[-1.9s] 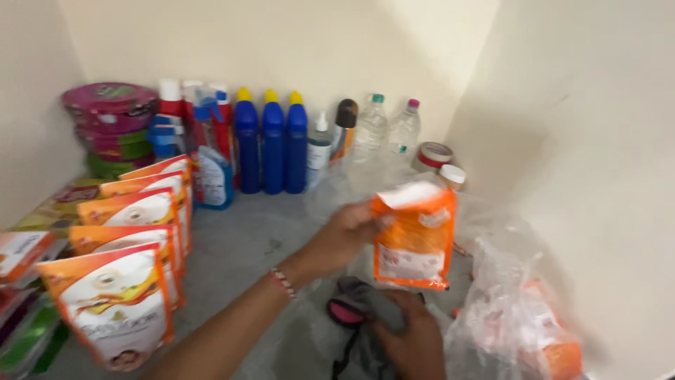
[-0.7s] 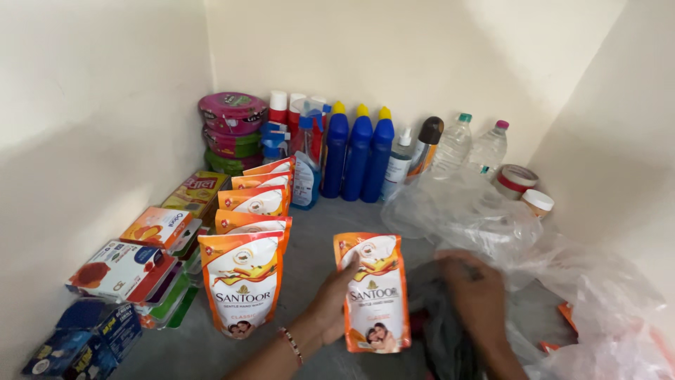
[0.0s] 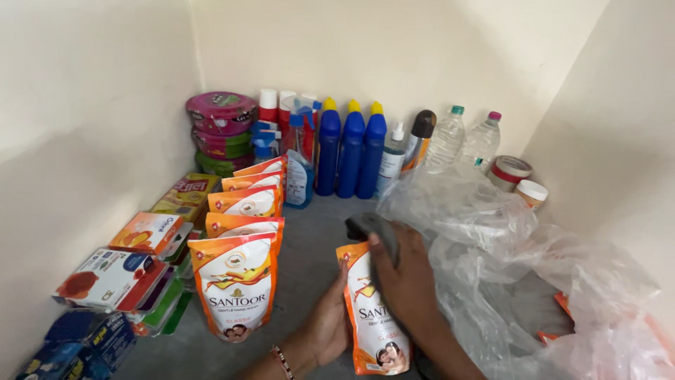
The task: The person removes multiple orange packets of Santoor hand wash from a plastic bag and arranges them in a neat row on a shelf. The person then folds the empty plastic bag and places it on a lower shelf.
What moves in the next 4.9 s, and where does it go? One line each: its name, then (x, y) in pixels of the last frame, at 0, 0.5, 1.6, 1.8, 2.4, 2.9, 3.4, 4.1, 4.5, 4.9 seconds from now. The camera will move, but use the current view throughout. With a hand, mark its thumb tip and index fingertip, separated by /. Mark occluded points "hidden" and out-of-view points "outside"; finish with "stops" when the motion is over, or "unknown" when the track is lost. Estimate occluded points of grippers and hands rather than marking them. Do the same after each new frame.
orange Santoor hand wash pouch: (374, 309) (350, 303) (347, 301) (272, 321) (212, 325) (227, 322) stops
grey and pink cloth: (385, 248) (392, 291) (398, 323) (372, 305) (367, 287) (402, 270) (384, 281) (467, 284) (450, 371) (472, 367)
left hand: (341, 265)/(379, 264) (331, 266)/(363, 269) (314, 272)/(340, 273) (245, 278)/(266, 277) (151, 290)/(181, 278) (185, 289)/(182, 272) (197, 295)/(208, 291) (380, 352)/(384, 338) (522, 337)/(520, 310) (516, 344)/(502, 301)
right hand: (373, 242)/(390, 218) (351, 325)/(350, 278) (377, 335)/(360, 294) (364, 315)/(349, 273) (362, 270)/(364, 249) (404, 233)/(408, 237) (378, 258)/(388, 249) (477, 268)/(484, 252) outside/(452, 338) (641, 334)/(673, 318)

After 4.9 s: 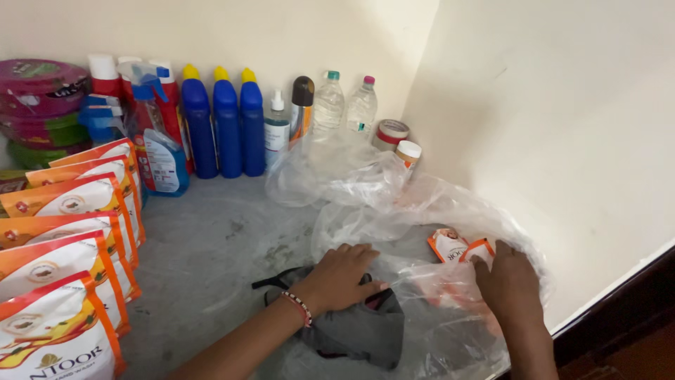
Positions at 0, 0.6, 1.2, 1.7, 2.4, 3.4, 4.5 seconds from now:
orange Santoor hand wash pouch: (477, 259) (436, 236) (306, 247) (243, 237) (247, 225) (253, 243) (200, 220)
grey and pink cloth: (353, 317) (349, 322) (338, 333) (320, 309) (250, 276) (311, 266) (290, 286)
left hand: (385, 287)/(376, 253) (395, 309)/(391, 306) (280, 238)/(341, 261) (258, 240)/(254, 244) (237, 244)/(261, 239) (232, 237)/(259, 233) (182, 219)/(207, 217)
right hand: (475, 256)/(495, 238) (454, 202)/(457, 200) (327, 170)/(318, 173) (312, 328)/(307, 282) (252, 242)/(250, 204) (300, 205)/(286, 205) (293, 235)/(305, 252)

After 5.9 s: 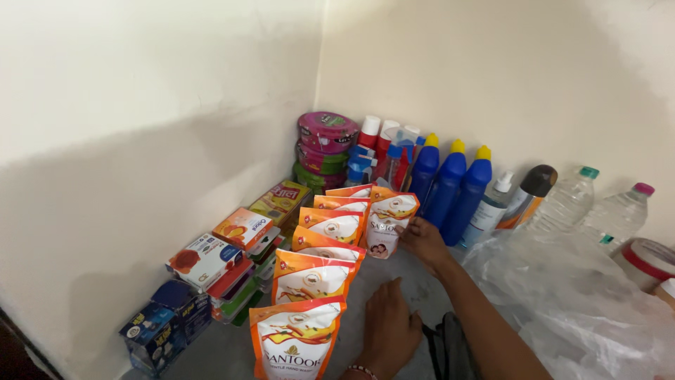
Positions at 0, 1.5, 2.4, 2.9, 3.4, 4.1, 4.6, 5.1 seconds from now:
orange Santoor hand wash pouch: outside outside outside outside outside (502, 336) (446, 341) (451, 319)
grey and pink cloth: (454, 350) outside outside outside outside outside (524, 368) (491, 357)
left hand: (418, 315)/(398, 278) outside/(488, 358) outside outside outside (494, 329)/(512, 318) (447, 313)/(462, 314) (439, 300)/(475, 303)
right hand: (398, 229)/(397, 222) outside outside outside outside outside (488, 305)/(523, 279) (438, 358)/(465, 304)

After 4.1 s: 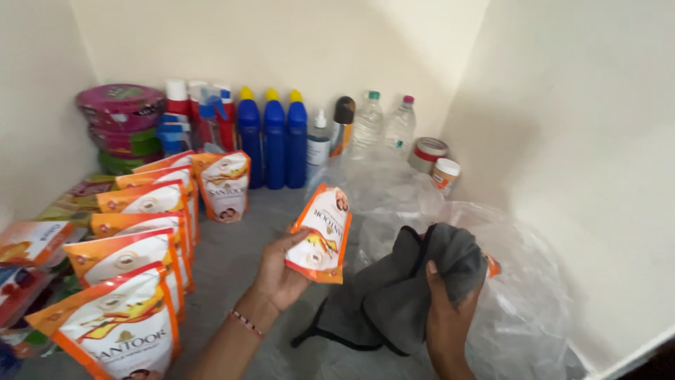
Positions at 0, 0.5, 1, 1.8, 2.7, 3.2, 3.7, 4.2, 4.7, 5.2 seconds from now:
orange Santoor hand wash pouch: (321, 234) (286, 259) (275, 237) (319, 228) (306, 207) (280, 235) (304, 215) (288, 233) (243, 221) (245, 208)
grey and pink cloth: (406, 290) (331, 248) (306, 250) (371, 266) (285, 248) (306, 236) (335, 255) (326, 274) (325, 283) (297, 260)
left hand: (304, 230)/(319, 217) (276, 236)/(292, 232) (255, 226)/(291, 218) (313, 265)/(296, 214) (281, 236)/(293, 235) (264, 223)/(284, 212) (310, 250)/(305, 225) (261, 219)/(278, 230) (223, 210)/(230, 204) (227, 212)/(199, 205)
right hand: (430, 267)/(459, 244) (293, 213)/(312, 183) (263, 271)/(276, 220) (363, 207)/(358, 207) (266, 242)/(274, 205) (296, 232)/(314, 197) (323, 215)/(326, 206) (306, 230)/(310, 217) (318, 218)/(301, 247) (265, 204)/(269, 206)

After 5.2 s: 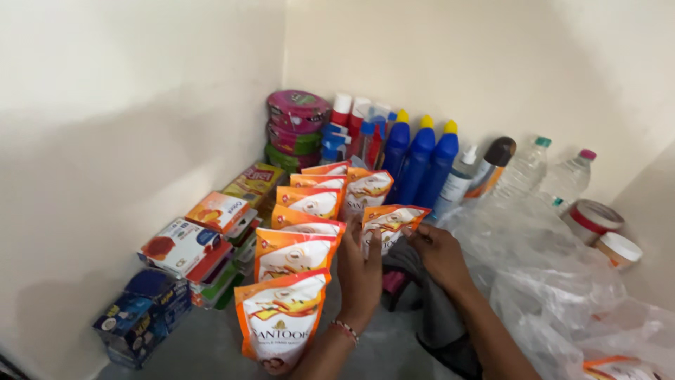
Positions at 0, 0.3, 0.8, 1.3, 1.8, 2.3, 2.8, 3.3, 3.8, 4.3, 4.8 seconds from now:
orange Santoor hand wash pouch: (390, 232) (366, 210) stops
orange Santoor hand wash pouch: (624, 369) (624, 369) (624, 369) (624, 369) (624, 369) outside (674, 335) (471, 278) (388, 297) (421, 290) (427, 303)
grey and pink cloth: (427, 301) (404, 277) (408, 285) (453, 325) outside (495, 355) outside (520, 346) (445, 330) (453, 311) (470, 298)
left hand: (381, 234)/(354, 218) (385, 255)/(341, 231) (386, 258)/(344, 236) (426, 271)/(428, 281) (531, 312)/(536, 291) outside (654, 300)/(658, 296) (467, 268)/(460, 252) (421, 291)/(428, 258) (424, 262)/(447, 271) (440, 276)/(452, 282)
right hand: (409, 233)/(409, 236) (383, 210)/(392, 221) (374, 224)/(383, 222) (435, 246)/(440, 244) (468, 337)/(484, 314) (479, 347)/(492, 304) (477, 351)/(486, 322) (533, 315)/(567, 296) (420, 330)/(431, 272) (440, 282)/(481, 254) (476, 277)/(504, 253)

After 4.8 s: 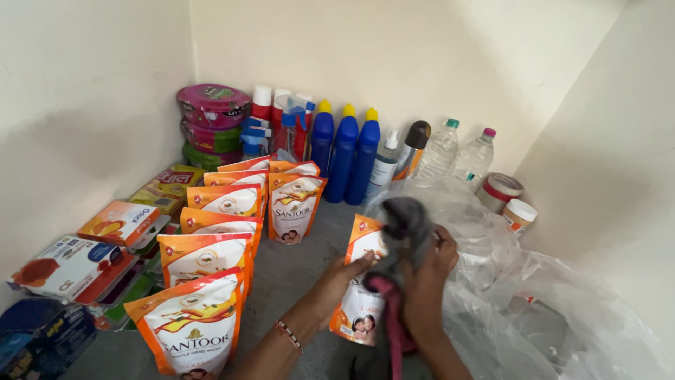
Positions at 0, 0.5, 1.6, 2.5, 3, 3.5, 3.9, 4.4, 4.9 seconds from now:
orange Santoor hand wash pouch: (361, 280) (350, 261) (305, 220) (297, 211) (292, 214) (287, 220) stops
grey and pink cloth: (399, 269) (377, 320) (352, 289) (354, 278) (356, 285) (384, 307) (401, 345) (383, 309) (375, 305)
clear plastic bag: (548, 317) (548, 317) (548, 317) (548, 317) (548, 317) (548, 317) (548, 317) (558, 327) (519, 315)
left hand: (370, 252)/(383, 257) (332, 225)/(350, 234) (282, 206)/(283, 199) (314, 234)/(269, 229) (323, 248)/(274, 242) (373, 253)/(342, 215) (525, 346)/(531, 333) (566, 268)/(570, 264) (528, 255)/(532, 245)
right hand: (402, 249)/(425, 224) (368, 272)/(360, 261) (319, 247)/(321, 243) (313, 230)/(316, 226) (310, 244)/(310, 228) (379, 252)/(379, 241) (393, 294)/(395, 283) (388, 298)/(391, 286) (378, 306)/(383, 285)

